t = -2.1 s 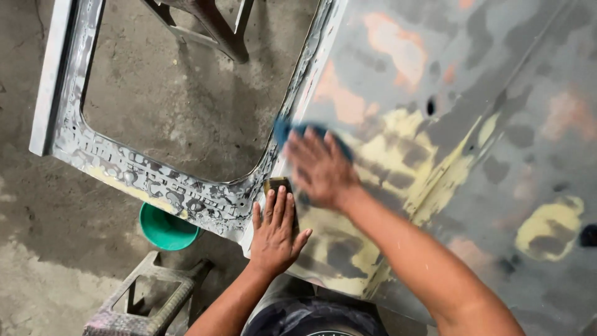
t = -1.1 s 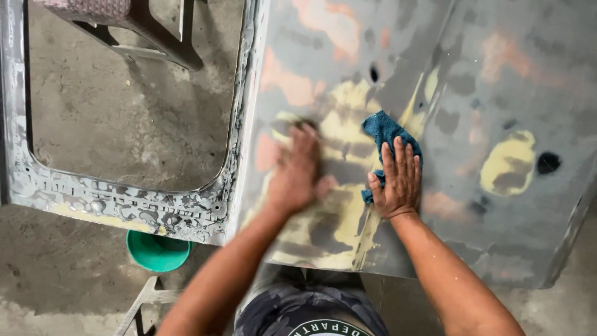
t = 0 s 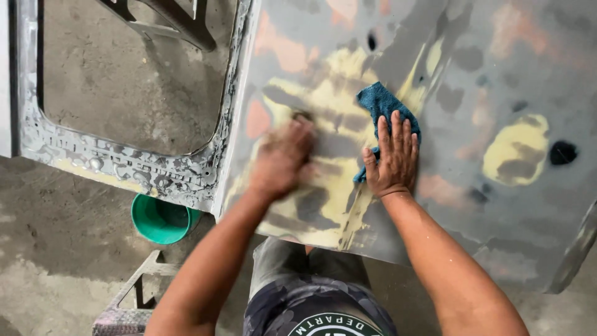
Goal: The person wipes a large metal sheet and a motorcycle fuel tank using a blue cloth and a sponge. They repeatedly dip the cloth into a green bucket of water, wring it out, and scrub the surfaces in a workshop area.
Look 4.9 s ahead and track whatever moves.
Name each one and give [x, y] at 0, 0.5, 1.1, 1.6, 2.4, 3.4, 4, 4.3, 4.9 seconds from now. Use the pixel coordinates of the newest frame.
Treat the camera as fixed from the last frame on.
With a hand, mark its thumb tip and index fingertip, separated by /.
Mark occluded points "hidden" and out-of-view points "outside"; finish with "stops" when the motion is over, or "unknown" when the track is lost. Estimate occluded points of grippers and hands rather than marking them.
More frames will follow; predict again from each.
blue cloth: [387, 117] [388, 115] [387, 114] [387, 111] [387, 168] [341, 133] [333, 119] [335, 118] [333, 99]
olive-brown sanding sponge: [300, 124] [252, 120] [276, 147] [244, 183] [240, 149] [249, 121] [249, 119] [241, 169] [248, 132]
left hand: [317, 166]/[307, 125] [286, 151]/[259, 120] [311, 183]/[290, 146] [278, 223]/[257, 189] [273, 191]/[255, 152] [274, 172]/[261, 132] [274, 167]/[260, 126] [259, 215]/[251, 176] [271, 176]/[259, 136]
right hand: [364, 148]/[383, 116] [363, 146]/[383, 114] [363, 145]/[383, 114] [360, 140]/[385, 109] [359, 182]/[384, 165] [310, 158]/[334, 130] [306, 146]/[329, 115] [305, 146]/[328, 115] [308, 131]/[327, 97]

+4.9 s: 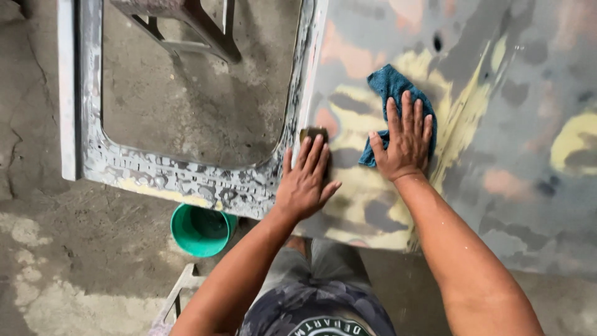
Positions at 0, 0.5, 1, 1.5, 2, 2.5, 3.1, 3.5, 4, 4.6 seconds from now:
blue cloth: [399, 101] [404, 39] [400, 22] [409, 100] [463, 52] [466, 52] [468, 50] [468, 48] outside [354, 164]
olive-brown sanding sponge: [313, 139] [319, 145] [316, 139] [321, 132] [364, 127] [357, 45] [386, 25] [356, 17] [322, 144] [309, 175]
left hand: [339, 181]/[325, 143] [342, 187]/[329, 151] [344, 182]/[328, 144] [342, 176]/[331, 139] [352, 165]/[372, 133] [364, 90]/[369, 54] [401, 87]/[399, 36] [384, 71]/[367, 27] [344, 185]/[332, 151] [327, 220]/[319, 186]
right hand: [372, 134]/[392, 99] [377, 74]/[397, 35] [370, 61]/[390, 20] [397, 131]/[404, 99] [425, 75]/[462, 50] [425, 75]/[461, 52] [429, 75]/[463, 52] [427, 75]/[462, 51] [348, 25]/outside [339, 196]/[336, 165]

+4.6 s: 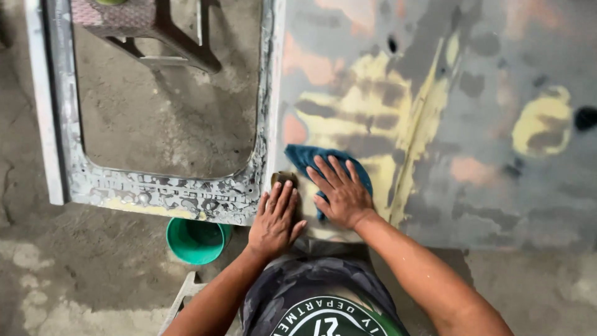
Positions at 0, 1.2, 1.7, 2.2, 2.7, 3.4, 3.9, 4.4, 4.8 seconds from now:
blue cloth: [326, 168] [438, 178] [556, 126] [564, 116] [442, 175] [267, 257] [153, 331] [147, 302] [180, 241]
olive-brown sanding sponge: [285, 182] [359, 187] [469, 122] [451, 156] [405, 211] [248, 293] outside [155, 304] [190, 250]
left hand: [305, 224]/[295, 191] [377, 234]/[365, 193] [493, 176]/[479, 132] [477, 205]/[456, 162] [403, 245]/[414, 221] [257, 306]/[249, 292] outside/[162, 333] [163, 306]/[157, 303] [193, 252]/[190, 250]
right hand: [315, 200]/[309, 171] [417, 200]/[436, 174] [524, 145]/[558, 127] [522, 138]/[556, 118] [423, 201]/[427, 171] [272, 250]/[265, 246] [159, 323]/[153, 323] [151, 300]/[143, 295] [185, 240]/[178, 239]

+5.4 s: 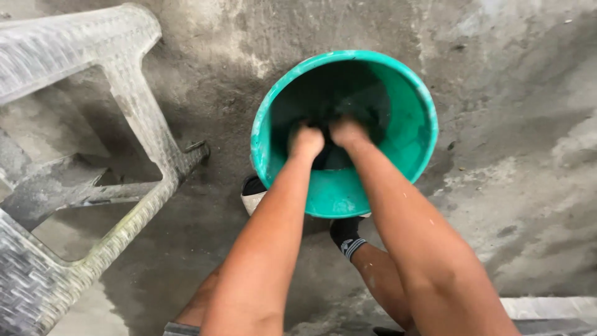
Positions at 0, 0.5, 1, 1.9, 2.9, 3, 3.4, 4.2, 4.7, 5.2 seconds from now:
blue cloth: hidden hidden [383, 323] hidden hidden hidden hidden outside hidden hidden
olive-brown sanding sponge: hidden hidden [322, 161] hidden hidden hidden hidden outside hidden hidden
left hand: [315, 129]/[313, 124] [316, 126]/[310, 121] [320, 179]/[326, 159] unknown
right hand: [332, 125]/[334, 118] [333, 134]/[340, 121] outside unknown

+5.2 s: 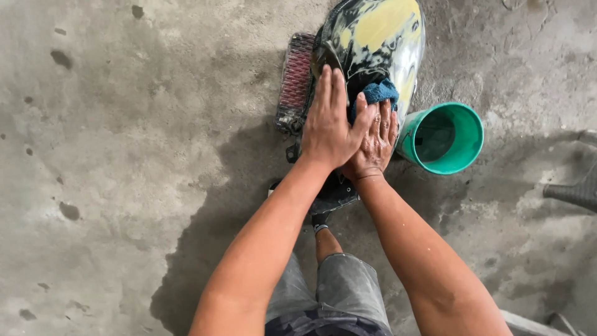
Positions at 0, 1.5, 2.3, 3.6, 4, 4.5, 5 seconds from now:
olive-brown sanding sponge: [328, 62] [344, 79] [322, 143] [316, 129] [326, 76] [334, 91] [333, 101]
left hand: [371, 107]/[334, 68] [364, 146]/[346, 95] [325, 187]/[327, 156] [328, 177]/[314, 140] [346, 125]/[328, 88] [336, 147]/[332, 106] [332, 153]/[333, 118]

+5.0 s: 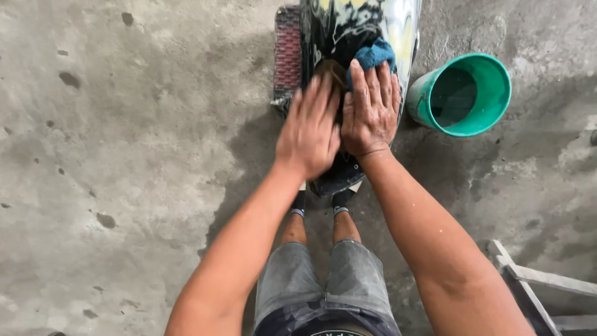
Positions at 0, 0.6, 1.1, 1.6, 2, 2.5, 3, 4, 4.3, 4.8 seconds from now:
blue cloth: [373, 58] [360, 154] [405, 105] [402, 105] [403, 109] [404, 107] [403, 106] [407, 91] stops
olive-brown sanding sponge: [329, 76] [337, 65] [345, 180] [336, 182] [321, 124] [307, 123] [314, 79] [330, 53] [324, 126] [318, 122]
left hand: [337, 133]/[332, 94] [338, 126]/[337, 80] [331, 219]/[341, 184] [326, 223]/[335, 186] [346, 176]/[323, 135] [350, 166]/[313, 136] [348, 130]/[315, 89] [359, 111]/[334, 68] [349, 172]/[328, 134] [346, 171]/[323, 134]
right hand: [349, 96]/[356, 63] [351, 179]/[343, 165] [378, 113]/[415, 90] [373, 112]/[411, 90] [375, 113]/[412, 93] [377, 114]/[413, 94] [376, 113]/[413, 92] [375, 108]/[405, 86] stops

